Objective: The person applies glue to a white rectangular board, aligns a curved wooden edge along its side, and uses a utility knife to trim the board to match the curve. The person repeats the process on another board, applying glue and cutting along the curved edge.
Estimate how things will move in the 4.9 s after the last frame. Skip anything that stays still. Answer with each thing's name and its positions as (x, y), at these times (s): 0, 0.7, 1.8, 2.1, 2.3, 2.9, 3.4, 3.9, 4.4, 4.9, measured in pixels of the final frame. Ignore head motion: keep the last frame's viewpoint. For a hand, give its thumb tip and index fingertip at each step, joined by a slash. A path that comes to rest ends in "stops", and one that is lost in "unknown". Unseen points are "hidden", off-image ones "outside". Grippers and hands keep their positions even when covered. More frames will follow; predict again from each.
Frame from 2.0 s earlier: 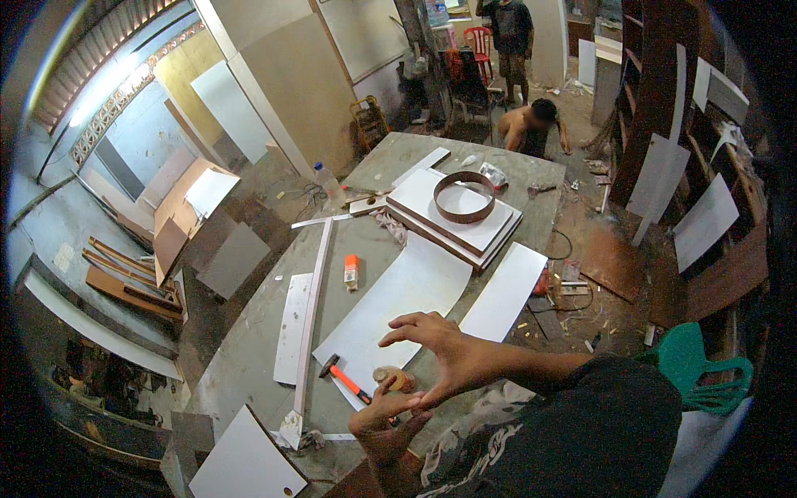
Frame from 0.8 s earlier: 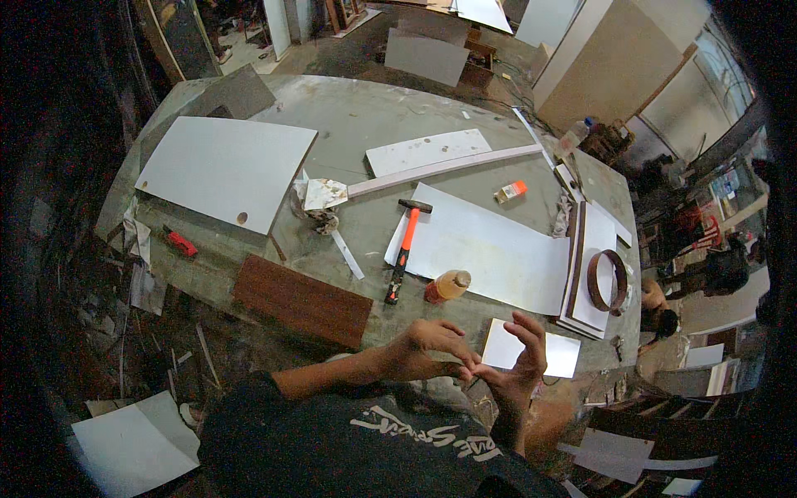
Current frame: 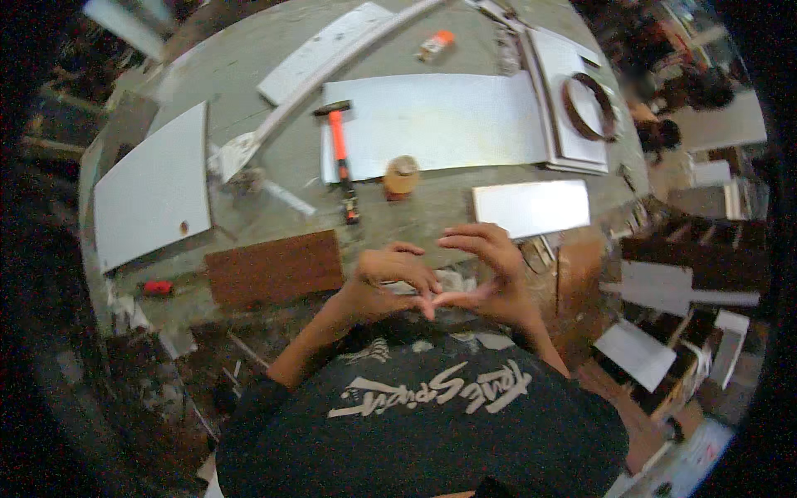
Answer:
small white rectangular board: (532, 208) (524, 210) (519, 214) (519, 213) (524, 216) (544, 189) (531, 159) (537, 157) (539, 140) (544, 149)
left hand: (431, 305)/(431, 297) (439, 232)/(425, 248) (484, 242)/(473, 195) (491, 251)/(505, 211) (488, 244)/(505, 217) (488, 199)/(521, 163) (468, 157)/(490, 146) (481, 166)/(512, 134) (484, 152)/(511, 127) (541, 186)/(551, 175)
right hand: (439, 296)/(449, 244) (547, 239)/(540, 179) (565, 217)/(586, 217) (567, 221)/(582, 219) (576, 227)/(589, 222) (607, 207)/(606, 203) (598, 182)/(588, 178) (610, 166)/(596, 169) (614, 162)/(606, 161) (632, 197)/(628, 176)

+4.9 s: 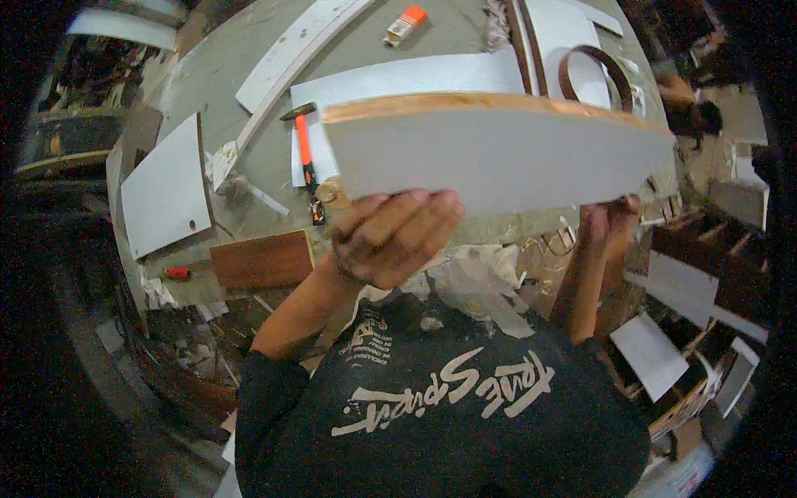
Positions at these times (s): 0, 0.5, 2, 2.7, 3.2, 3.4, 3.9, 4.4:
small white rectangular board: (492, 152) (469, 107) (469, 158) (457, 146) stops
left hand: (437, 221)/(450, 209) (358, 135)/(392, 101) (371, 180)/(387, 147) (369, 157)/(394, 130) (370, 159)/(394, 134) stops
right hand: (631, 204)/(630, 177) (556, 98)/(554, 95) (522, 149)/(538, 163) (523, 129)/(524, 137) (525, 132)/(523, 139) (524, 134)/(522, 141) (526, 134)/(526, 140) (572, 132)/(558, 146)

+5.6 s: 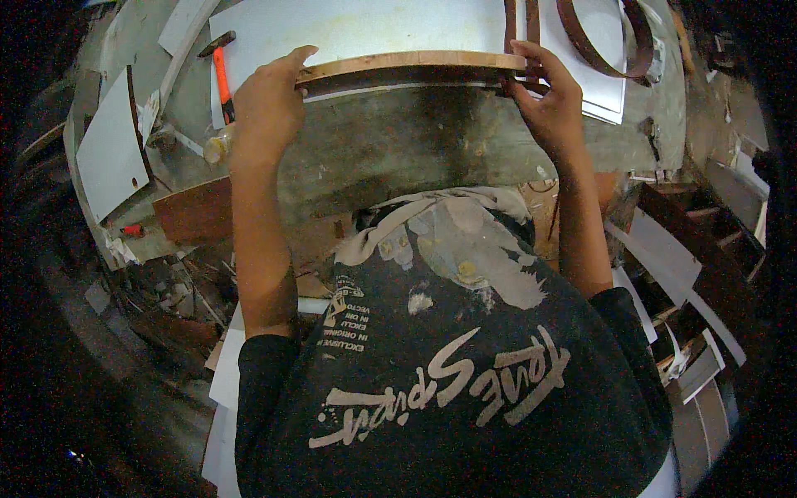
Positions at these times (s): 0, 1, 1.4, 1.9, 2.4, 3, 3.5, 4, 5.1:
small white rectangular board: (411, 65) (364, 84) (366, 81) (375, 89) (374, 81) (329, 98) (329, 98) (329, 98) (356, 83)
red utility knife: (131, 230) (131, 230) (131, 230) (131, 230) (131, 230) (131, 230) (144, 222) (141, 219) (379, 6)
left hand: (293, 87)/(308, 51) (371, 115)/(338, 84) (365, 128)/(342, 99) (377, 115)/(353, 93) (386, 107)/(354, 75) (142, 226)/(147, 227) (144, 214)/(151, 226) (140, 214)/(147, 218) (388, 107)/(340, 82)
right hand: (511, 82)/(514, 45) (502, 71)/(533, 32) (489, 88)/(542, 44) (496, 81)/(545, 45) (522, 3)/(513, 15) (597, 30)/(560, 44) (505, 94)/(506, 125) (406, 123)/(417, 130) (389, 11)/(394, 16)

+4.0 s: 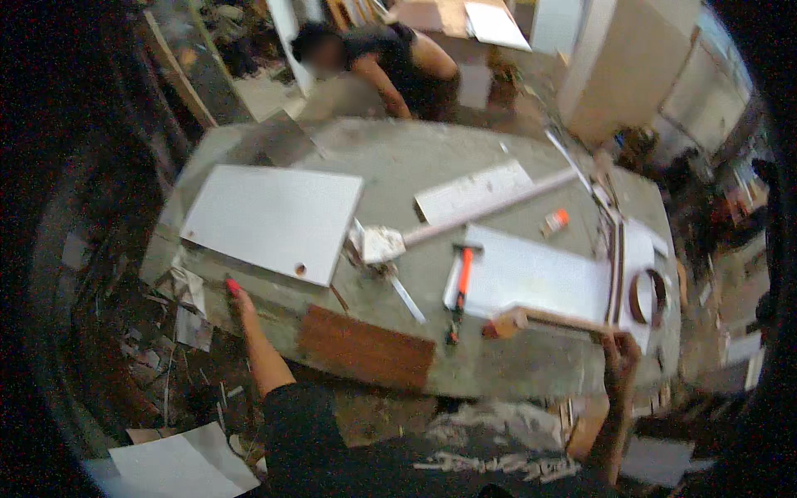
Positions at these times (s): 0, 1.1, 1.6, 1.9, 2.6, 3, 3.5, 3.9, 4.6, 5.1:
small white rectangular board: (560, 324) (561, 321) (546, 326) (543, 322) (544, 321) (547, 320) (557, 315) (563, 313) (562, 322) (549, 342)
red utility knife: (233, 288) (580, 286) (527, 305) (521, 306) (537, 312) (553, 316) (578, 323) (601, 329) stops
left hand: (236, 284)/(233, 292) (566, 337)/(551, 318) (557, 341)/(550, 329) (564, 341)/(567, 324) (574, 346)/(567, 322) (571, 349)/(572, 326) (565, 342)/(557, 318) (573, 339)/(560, 309) (574, 349)/(546, 319) (550, 351)/(508, 335)
right hand: (607, 337)/(606, 341) (587, 291)/(576, 292) (537, 312)/(519, 301) (531, 313)/(513, 302) (549, 318)/(531, 311) (564, 322)/(549, 318) (592, 328)/(576, 322) (613, 330)/(599, 326) stops

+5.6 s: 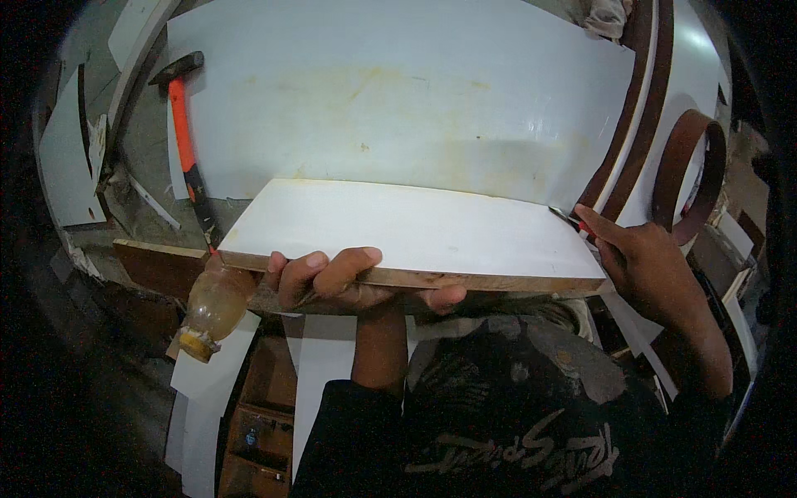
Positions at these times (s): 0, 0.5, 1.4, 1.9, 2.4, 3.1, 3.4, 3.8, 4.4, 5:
small white rectangular board: (411, 237) (386, 240) (433, 240) (427, 240) (323, 244) (322, 239) (374, 238) (400, 243) (422, 243) (376, 257)
red utility knife: (580, 225) (594, 226) (560, 229) (578, 241) (346, 180) (354, 191) (474, 216) (529, 230) (586, 231) (656, 255)
left hand: (422, 310)/(318, 271) (434, 316)/(335, 270) (390, 271)/(318, 241) (392, 269)/(327, 239) (438, 259)/(373, 250) (447, 271)/(382, 252) (435, 292)/(369, 256) (395, 291)/(332, 258) (405, 271)/(337, 243) (464, 248)/(405, 184)
right hand: (609, 244)/(589, 211) (611, 244)/(594, 211) (580, 248)/(560, 214) (610, 262)/(591, 225) (378, 194)/(344, 172) (377, 202)/(353, 183) (507, 232)/(470, 202) (556, 248)/(531, 219) (626, 251)/(605, 225) (628, 300)/(660, 215)

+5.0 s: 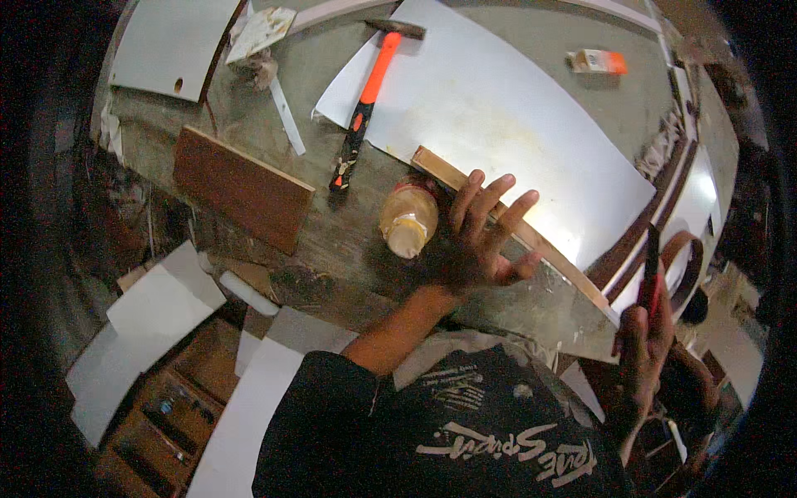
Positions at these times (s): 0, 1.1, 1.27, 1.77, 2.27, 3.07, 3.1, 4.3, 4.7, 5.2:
red utility knife: (650, 284) (534, 267) (414, 248) (413, 215) (412, 191) hidden hidden (398, 182) stops
plastic bottle of amber glue: (410, 217) (257, 46) (274, 46) stops
left hand: (538, 257)/(521, 200) (281, 59)/(261, 43) (302, 54)/(277, 31) (396, 230)/(401, 170) (552, 244)/(583, 221) (538, 235)/(580, 219) (535, 233)/(578, 218) (399, 120)/(434, 88) (402, 121)/(436, 90) (405, 120)/(430, 71)
right hand: (634, 305)/(653, 265) (508, 284)/(529, 253) (411, 264)/(420, 236) (399, 188)/(413, 197) (399, 199)/(397, 200) (351, 246)/(374, 233) (354, 248)/(376, 236) (385, 192)/(397, 203) (386, 179)/(393, 191) (386, 178)/(390, 189)

